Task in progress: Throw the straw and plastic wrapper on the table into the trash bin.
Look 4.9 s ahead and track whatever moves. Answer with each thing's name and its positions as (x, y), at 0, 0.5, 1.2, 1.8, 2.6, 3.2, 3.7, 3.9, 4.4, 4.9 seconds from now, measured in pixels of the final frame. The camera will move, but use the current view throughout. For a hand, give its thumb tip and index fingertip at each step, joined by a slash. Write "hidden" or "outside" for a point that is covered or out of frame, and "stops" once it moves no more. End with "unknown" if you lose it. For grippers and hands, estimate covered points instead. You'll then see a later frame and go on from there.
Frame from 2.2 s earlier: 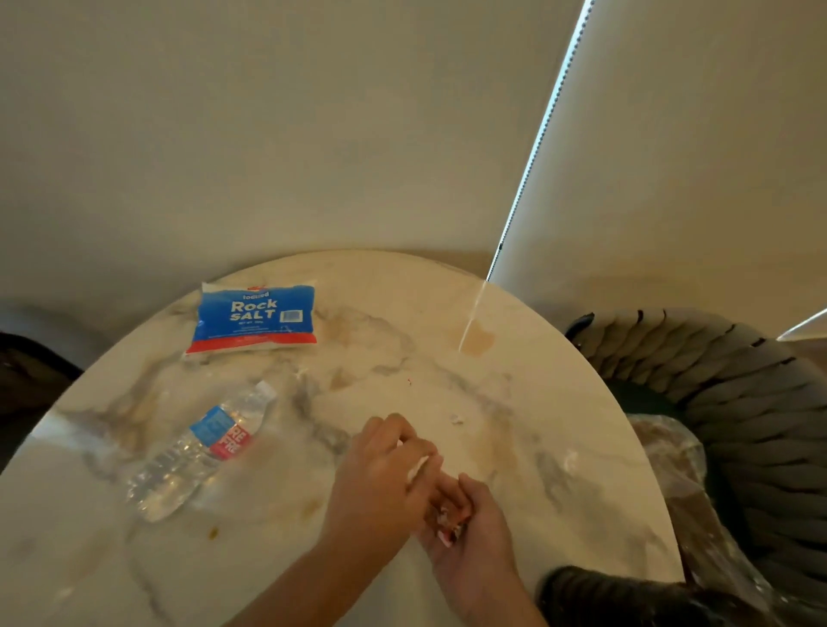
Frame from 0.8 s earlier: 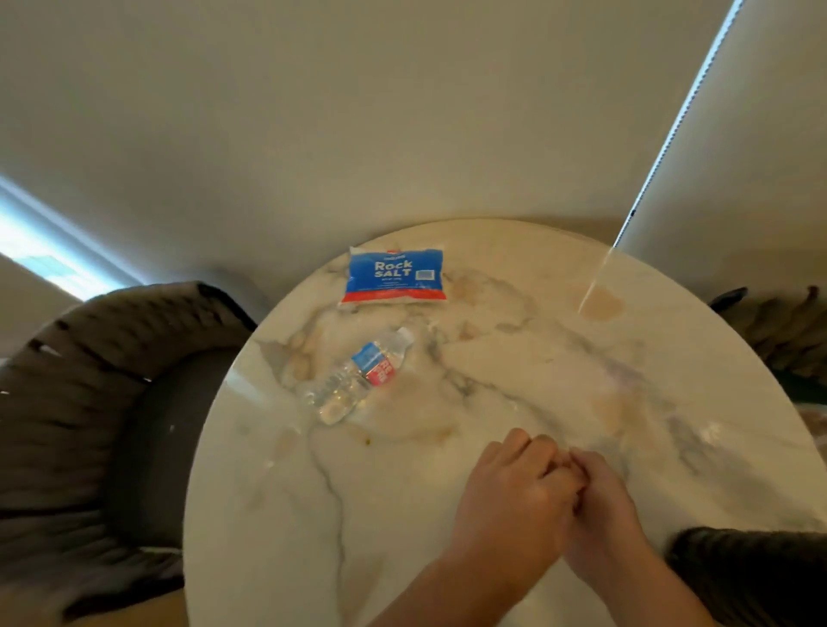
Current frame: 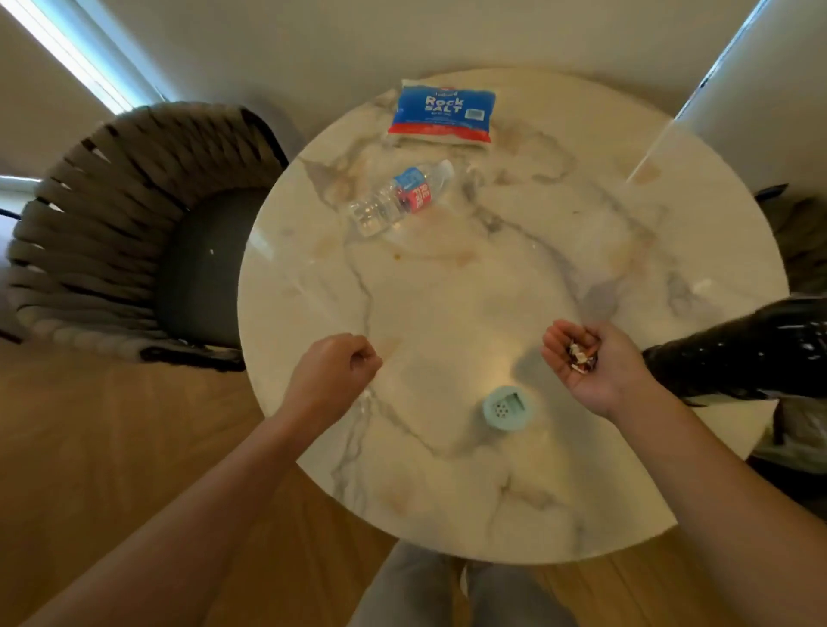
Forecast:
crumpled red and white wrapper scraps: (581, 357) (617, 419) (509, 309) (525, 253) hidden hidden hidden outside outside outside
left hand: (378, 356)/(377, 362) (448, 403)/(450, 407) (361, 322)/(362, 323) (411, 239)/(412, 240) (650, 200)/(642, 195) (612, 236)/(611, 232) (619, 227)/(613, 224) (623, 221)/(616, 218) (668, 227)/(673, 230) outside
right hand: (581, 329)/(553, 328) (616, 383)/(589, 388) (506, 279)/(478, 278) (528, 226)/(511, 221) outside outside outside/(807, 329) outside/(813, 312) outside outside

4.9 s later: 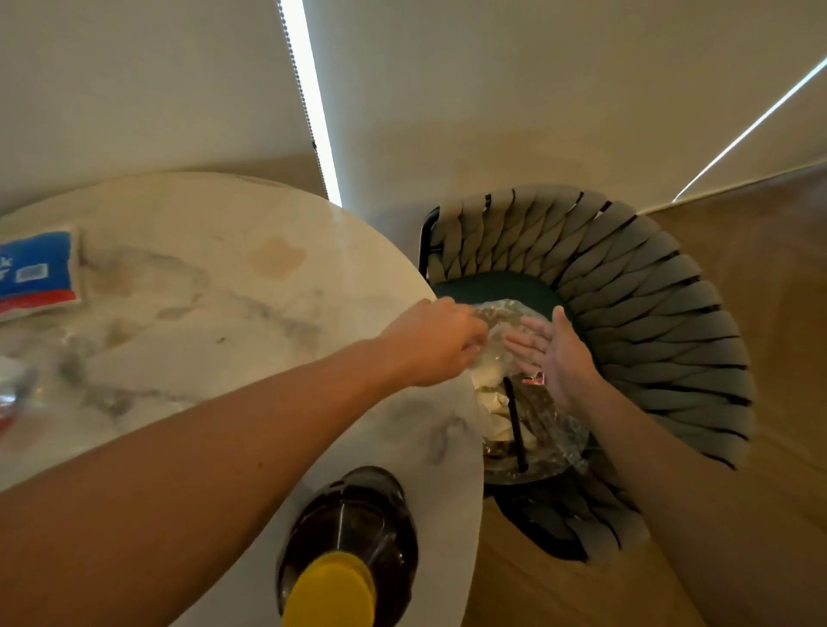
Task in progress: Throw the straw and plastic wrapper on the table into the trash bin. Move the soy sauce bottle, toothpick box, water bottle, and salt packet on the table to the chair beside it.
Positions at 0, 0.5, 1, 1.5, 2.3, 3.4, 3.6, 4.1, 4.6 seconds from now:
dark soy sauce bottle with yellow cap: (349, 549) (349, 549) (349, 549) (349, 549) (243, 599) outside outside outside outside
left hand: (480, 338)/(488, 337) (499, 372)/(533, 355) (401, 350)/(413, 328) outside outside outside outside outside outside
right hand: (554, 308)/(517, 321) (566, 300)/(522, 310) (458, 371)/(448, 358) (372, 602)/(352, 531) outside/(224, 563) outside outside outside outside

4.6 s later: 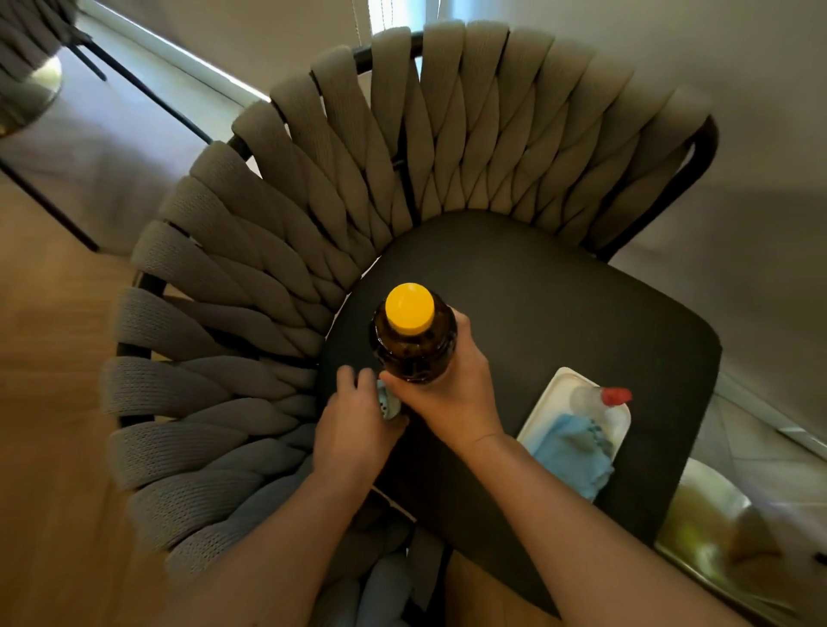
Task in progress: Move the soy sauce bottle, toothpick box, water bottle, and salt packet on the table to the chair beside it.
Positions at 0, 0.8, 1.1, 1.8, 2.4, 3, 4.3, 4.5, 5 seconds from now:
clear plastic water bottle: outside outside outside outside outside outside (809, 102) (546, 151) (450, 259)
blue rock salt packet: outside outside outside outside outside outside outside outside (596, 233)
left hand: (407, 415)/(379, 378) (401, 423)/(363, 365) (514, 473)/(485, 410) unknown
right hand: (382, 378)/(425, 307) (433, 410)/(466, 353) (550, 499)/(564, 428) unknown

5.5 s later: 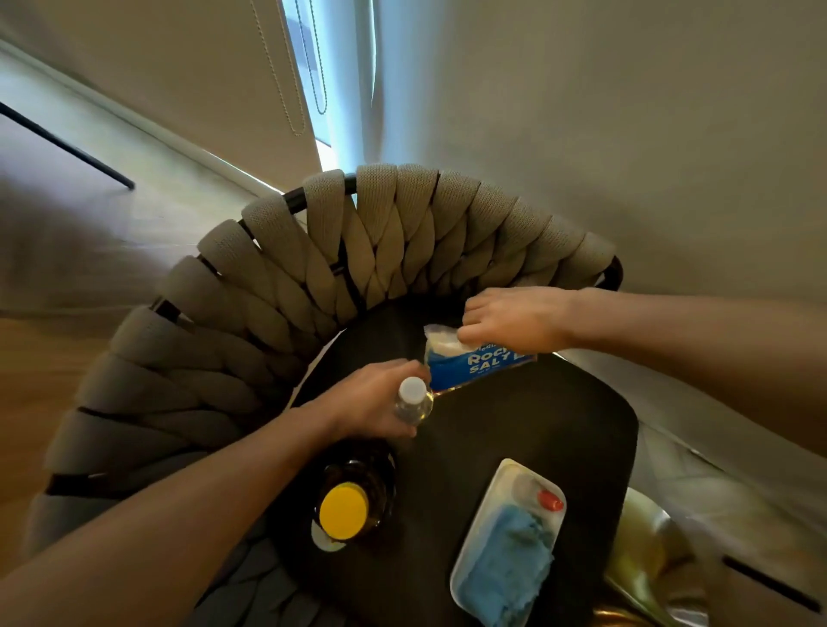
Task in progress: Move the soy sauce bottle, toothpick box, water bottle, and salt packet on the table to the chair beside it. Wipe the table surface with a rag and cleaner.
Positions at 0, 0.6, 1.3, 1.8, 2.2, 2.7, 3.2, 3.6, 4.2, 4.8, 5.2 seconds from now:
clear plastic water bottle: (413, 401) (408, 411) (400, 408) stops
blue rock salt packet: (478, 358) (422, 348) (432, 339) stops
light blue rag: (508, 565) (508, 565) (508, 565) (508, 565) (510, 567) (536, 603) outside hidden hidden hidden hidden
small spray bottle with red top: (538, 496) (538, 496) (538, 496) (538, 496) (531, 500) (650, 532) outside hidden hidden hidden hidden
left hand: (421, 432)/(433, 383) (426, 446)/(432, 383) (562, 452)/(547, 410) (500, 589)/(489, 575) (507, 557)/(498, 539) (540, 588)/(525, 574) outside unknown
right hand: (495, 343)/(459, 335) (420, 337)/(411, 327) (546, 463)/(550, 428) (571, 591)/(594, 566) (521, 489)/(539, 466) (638, 514)/(641, 519) outside unknown

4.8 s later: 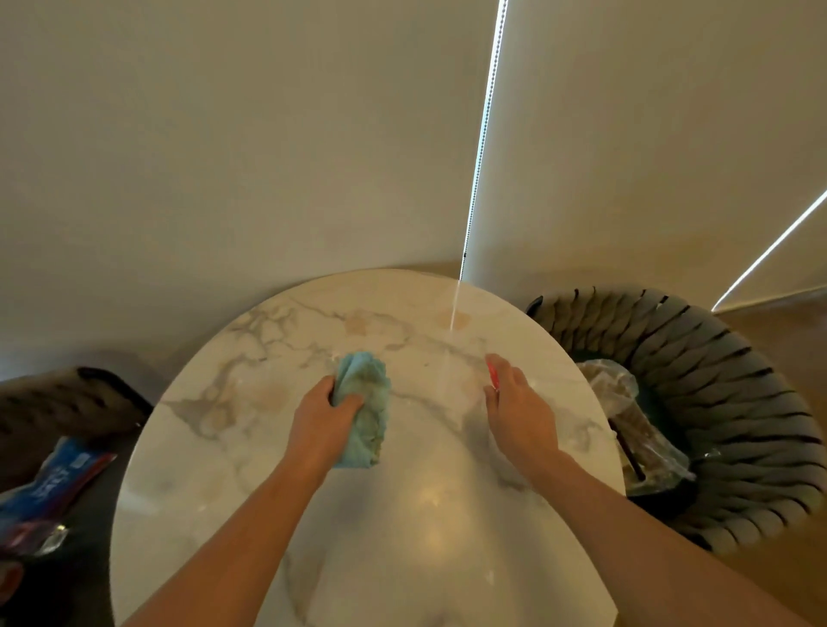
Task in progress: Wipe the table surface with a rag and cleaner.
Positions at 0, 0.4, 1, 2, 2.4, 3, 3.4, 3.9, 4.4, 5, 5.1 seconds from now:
light blue rag: (360, 408) (273, 403) (138, 467) (332, 490) (357, 441) (274, 438) (130, 500) outside (3, 607) (6, 563) (44, 511)
small spray bottle with red top: (495, 380) (405, 328) hidden (532, 514) (543, 408) (399, 390) (209, 434) (59, 514) (122, 508) stops
left hand: (357, 395)/(355, 393) (268, 390)/(263, 390) (132, 453)/(123, 444) (324, 478)/(324, 467) (349, 432)/(350, 429) (266, 430)/(263, 424) (122, 484)/(116, 475) outside outside (23, 535)/(14, 542) (61, 490)/(54, 490)
right hand: (486, 383)/(489, 356) (404, 335)/(401, 313) (275, 466)/(267, 448) (524, 514)/(526, 492) (538, 406)/(537, 397) (396, 394)/(394, 371) (196, 437)/(205, 434) (47, 514)/(58, 497) (114, 502)/(129, 485) (71, 458)/(94, 426) (157, 435)/(174, 403)

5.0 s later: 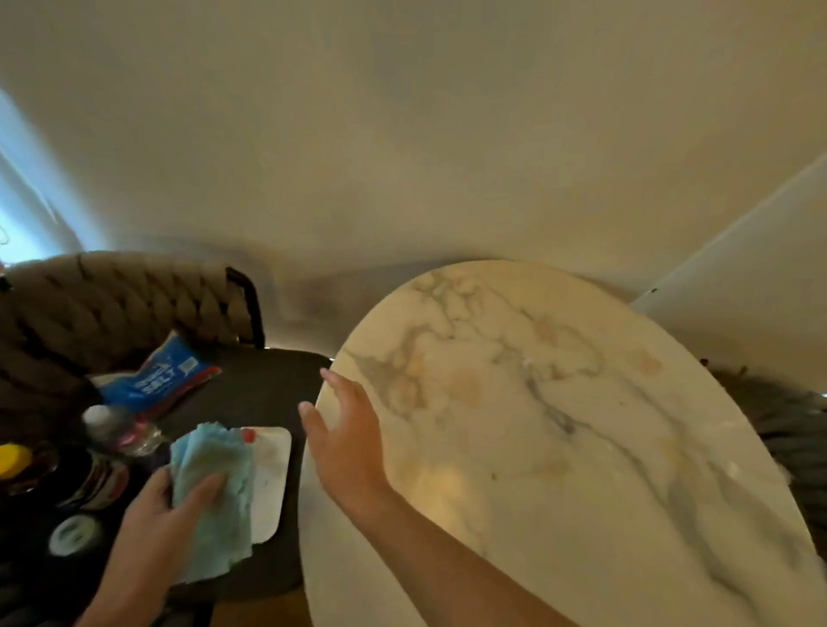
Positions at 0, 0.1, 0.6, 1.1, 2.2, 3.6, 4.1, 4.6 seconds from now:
light blue rag: (212, 499) (279, 460) (402, 364) (396, 390) (440, 350) (491, 312) (517, 325) (512, 319)
left hand: (229, 469)/(212, 471) (294, 437)/(283, 433) (397, 381)/(386, 361) (415, 404)/(402, 366) (440, 378)/(453, 350) (502, 326)/(501, 303) (518, 346)/(525, 321) (515, 339)/(521, 312)
right hand: (305, 401)/(322, 365) (406, 408)/(418, 372) (594, 430)/(608, 393) (580, 426)/(582, 421) (578, 421)/(583, 400) (596, 411)/(607, 376) (592, 406)/(600, 381) (633, 384)/(623, 376)

